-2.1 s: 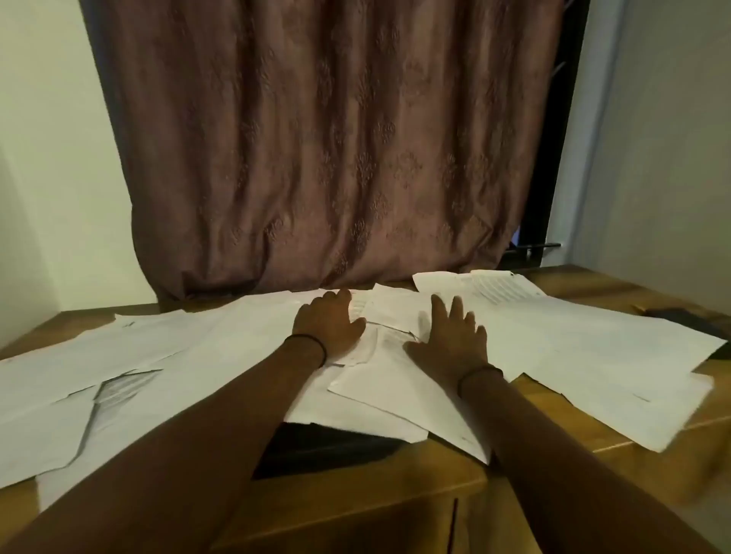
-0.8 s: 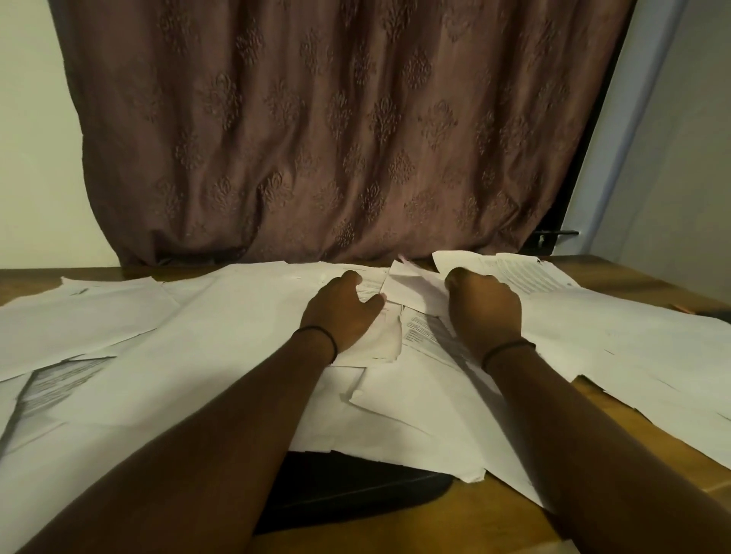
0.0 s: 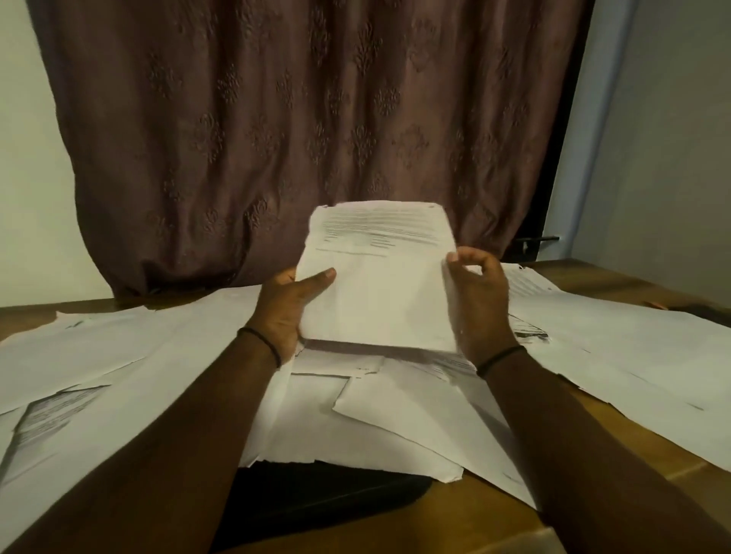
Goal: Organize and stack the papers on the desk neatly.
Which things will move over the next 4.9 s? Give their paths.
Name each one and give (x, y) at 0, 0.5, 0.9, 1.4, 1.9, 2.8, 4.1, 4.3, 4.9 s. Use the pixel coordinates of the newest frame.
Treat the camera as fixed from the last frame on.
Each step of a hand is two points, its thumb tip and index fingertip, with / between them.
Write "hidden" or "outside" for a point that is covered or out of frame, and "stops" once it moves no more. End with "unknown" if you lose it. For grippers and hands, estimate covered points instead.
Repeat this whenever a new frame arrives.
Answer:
stack of printed papers: (379, 276) (336, 335) (328, 337) (334, 344) (315, 356) (344, 355) (353, 335) (351, 341) (387, 353)
printed paper sheet: (394, 360) (394, 360) (410, 295) (453, 226) (404, 275) (345, 295) (358, 268) (361, 269) (396, 348)
left hand: (336, 278)/(334, 268) (290, 299)/(304, 282) (280, 303)/(298, 286) (291, 303)/(305, 293) (299, 302)/(313, 295) (275, 281)/(295, 280) (320, 256)/(336, 249) (292, 239)/(328, 228) (330, 300)/(337, 294)
right hand: (453, 253)/(457, 252) (408, 324)/(417, 297) (420, 322)/(424, 320) (498, 246)/(492, 246) (472, 280)/(496, 265) (431, 306)/(424, 287) (341, 296)/(354, 312) (351, 292)/(361, 316) (504, 308)/(518, 300)

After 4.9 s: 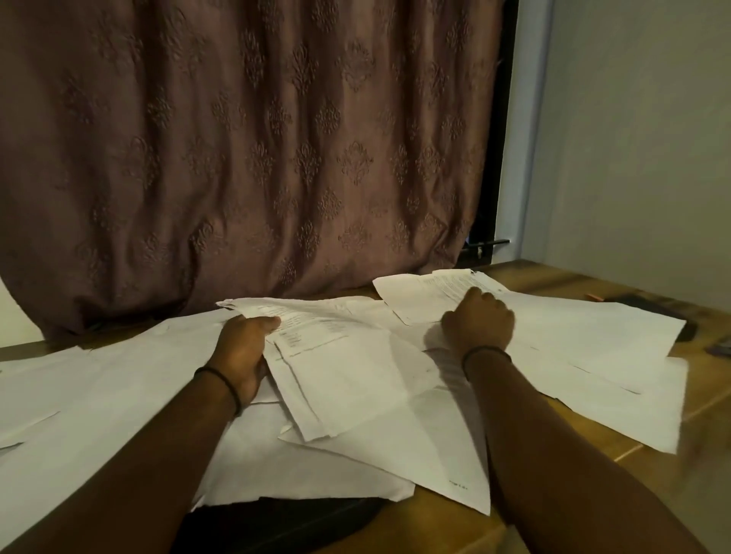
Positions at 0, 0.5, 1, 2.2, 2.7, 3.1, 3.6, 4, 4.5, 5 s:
stack of printed papers: (343, 371) (339, 379) (341, 378) (331, 380) (328, 375) (296, 379) (295, 386) (302, 379) (297, 374) (293, 369)
printed paper sheet: (588, 337) (557, 340) (523, 354) (318, 352) (316, 371) (290, 373) (287, 381) (292, 376) (284, 369) (285, 419)
printed paper sheet: (432, 292) (432, 292) (432, 292) (432, 292) (432, 292) (432, 292) (406, 300) (417, 307) (275, 267) (260, 331)
left hand: (280, 322)/(287, 315) (292, 332)/(303, 324) (292, 333)/(302, 323) (264, 311)/(275, 313) (274, 327)/(287, 318) (236, 331)/(239, 331) (241, 336)/(245, 333) (245, 332)/(250, 327) (235, 327)/(238, 328) (235, 325)/(234, 312)
right hand: (456, 313)/(469, 304) (444, 331)/(468, 320) (450, 319)/(458, 315) (388, 295)/(392, 314) (398, 301)/(401, 305) (371, 331)/(383, 305) (358, 323)/(383, 319) (382, 315)/(387, 311) (354, 279)/(352, 267) (380, 318)/(353, 310)

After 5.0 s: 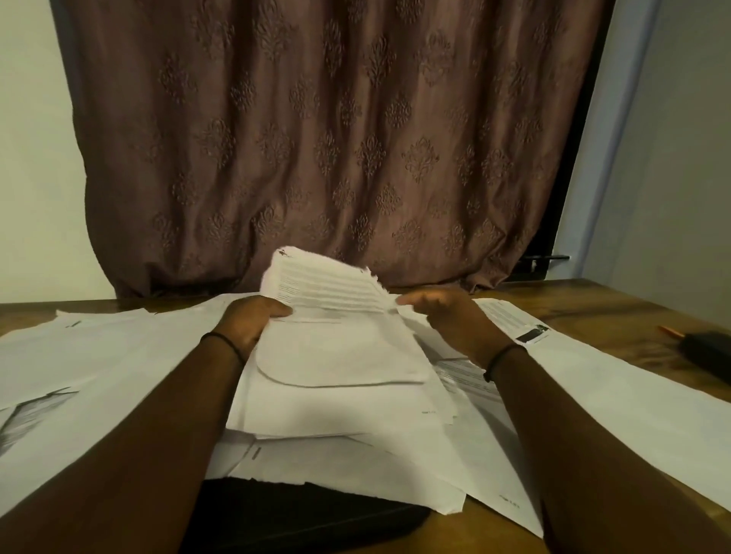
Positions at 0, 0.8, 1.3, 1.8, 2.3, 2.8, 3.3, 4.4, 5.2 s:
stack of printed papers: (337, 360) (313, 337) (326, 357) (339, 352) (350, 356) (347, 350) (338, 352) (342, 350) (340, 343)
printed paper sheet: (337, 318) (317, 313) (307, 316) hidden hidden hidden hidden hidden hidden
printed paper sheet: (451, 331) (462, 322) (350, 295) (345, 324) (358, 333) (353, 327) (335, 324) hidden hidden
printed paper sheet: (634, 400) (634, 400) (634, 400) (634, 400) (649, 412) (432, 245) (427, 332) (350, 345) (342, 335)
printed paper sheet: (485, 440) (485, 440) (485, 440) (485, 440) (485, 440) (485, 440) (485, 440) (481, 413) (459, 298)
left hand: (287, 308)/(287, 295) (255, 305)/(252, 297) (275, 298)/(292, 291) (302, 315)/(314, 303) (315, 318)/(326, 303) (314, 316)/(325, 296) (323, 295)/(324, 298) (299, 312)/(314, 295) (295, 308)/(303, 289)
right hand: (430, 321)/(403, 309) (445, 318)/(444, 313) (371, 325)/(356, 332) (375, 317)/(366, 326) (477, 348)/(485, 352) (419, 254)/(420, 231) (443, 288)/(449, 292) (489, 338)/(504, 329) (487, 253)/(498, 252)

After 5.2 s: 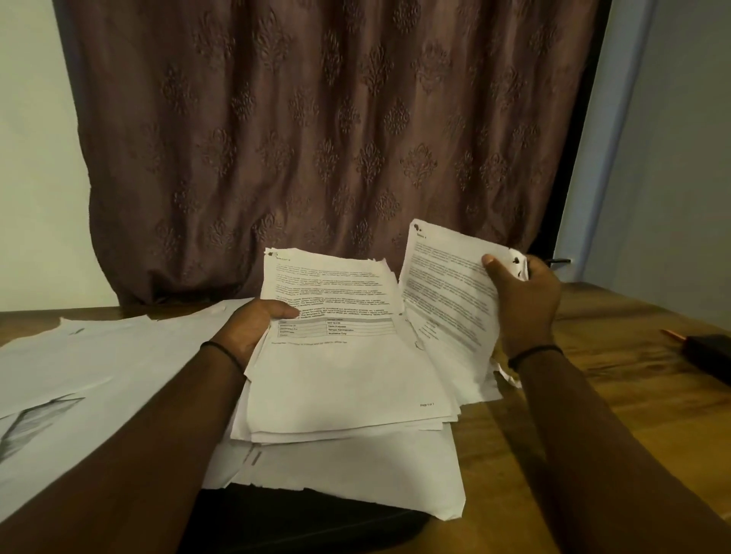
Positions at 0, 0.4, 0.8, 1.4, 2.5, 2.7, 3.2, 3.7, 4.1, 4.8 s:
stack of printed papers: (340, 348) (340, 344) (339, 347) (352, 371) (597, 315) (596, 304) (535, 270) (245, 289) (260, 318) (255, 317)
printed paper sheet: (340, 340) (337, 335) (333, 339) (288, 411) hidden hidden hidden hidden hidden hidden
printed paper sheet: (455, 303) (450, 319) (455, 209) (378, 338) hidden hidden hidden (240, 295) (254, 322) (235, 322)
printed paper sheet: hidden hidden hidden hidden hidden hidden hidden (357, 346) (359, 343) (405, 289)
left hand: (295, 314)/(304, 295) (288, 313)/(297, 292) (293, 316)/(304, 293) (308, 278)/(315, 303) (578, 305)/(540, 268) (573, 280)/(553, 241) (494, 276)/(493, 249) (205, 286)/(201, 275) (223, 326)/(222, 307) (215, 315)/(212, 294)
right hand: (485, 258)/(497, 256) (453, 342)/(454, 330) (489, 258)/(491, 223) (412, 301)/(409, 303) (676, 327)/(662, 303) (669, 299)/(649, 284) (615, 259)/(598, 248) (419, 326)/(424, 335) (389, 329)/(405, 352) (461, 303)/(464, 288)

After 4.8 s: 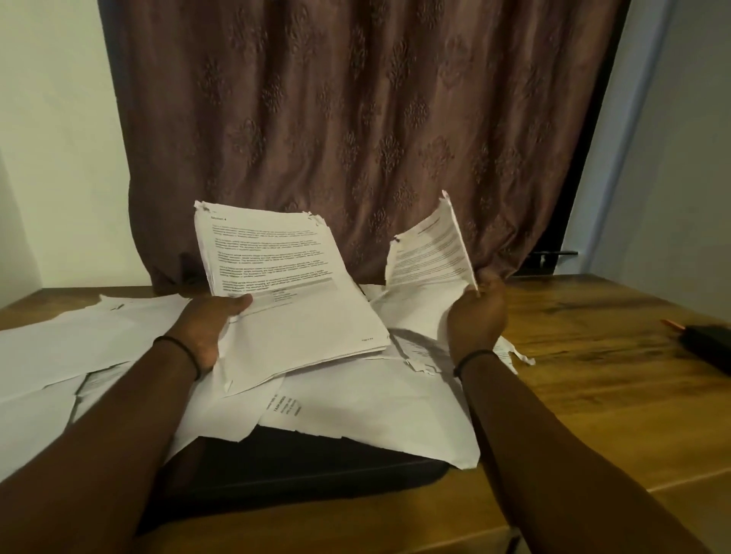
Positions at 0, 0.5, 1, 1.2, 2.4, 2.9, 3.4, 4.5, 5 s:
stack of printed papers: (286, 297) (289, 300) (285, 317) (286, 317) (303, 333) (267, 323) (318, 343) (563, 294) (509, 369)
printed paper sheet: (286, 297) (290, 300) (270, 306) (266, 306) hidden hidden hidden hidden hidden
printed paper sheet: (425, 274) (406, 268) (351, 315) (340, 314) (303, 324) (264, 310) hidden hidden hidden
printed paper sheet: (468, 348) (468, 348) (468, 348) (468, 348) (455, 329) (343, 302) (333, 338) (622, 297) (532, 369)
left hand: (251, 294)/(246, 275) (252, 300)/(250, 284) (253, 297)/(259, 286) (251, 287)/(259, 290) (262, 307)/(270, 293) (259, 299)/(271, 290) (290, 260)/(289, 266) (523, 308)/(514, 279) (390, 295)/(381, 298)
right hand: (475, 288)/(478, 275) (454, 294)/(449, 289) (413, 334)/(411, 337) (400, 310)/(393, 316) (407, 317)/(412, 316) (375, 285)/(363, 280) (395, 292)/(404, 279) (583, 332)/(576, 312) (533, 332)/(543, 313)

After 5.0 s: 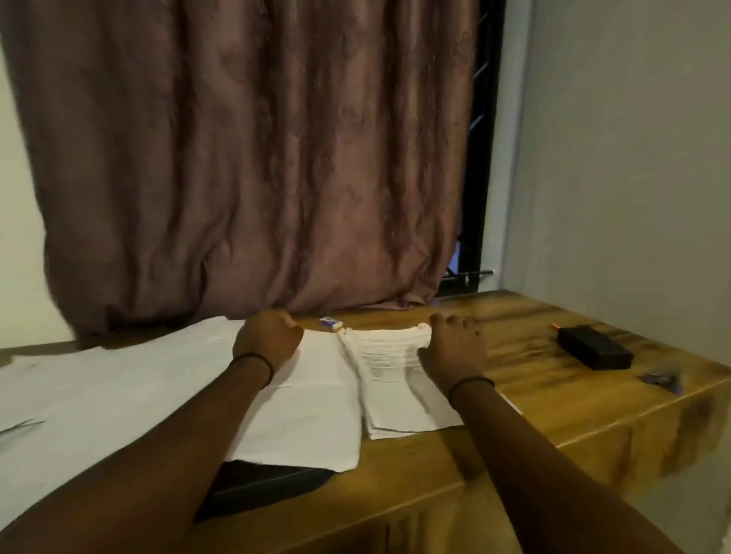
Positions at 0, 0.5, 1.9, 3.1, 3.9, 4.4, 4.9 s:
printed paper sheet: (314, 360) (130, 365) (218, 339) (398, 386) (398, 386) (398, 386) hidden
printed paper sheet: hidden hidden hidden (281, 364) (252, 314) (308, 262) (413, 337)
left hand: (299, 327)/(293, 331) (214, 390)/(190, 370) (223, 340)/(234, 333) (273, 397)/(253, 348) (214, 326)/(179, 300) (255, 278)/(221, 250) (349, 340)/(344, 351)
right hand: (426, 347)/(435, 330) (249, 368)/(256, 368) (310, 324)/(309, 325) (325, 342)/(342, 349) (306, 288)/(311, 288) (393, 257)/(389, 273) (480, 351)/(487, 359)

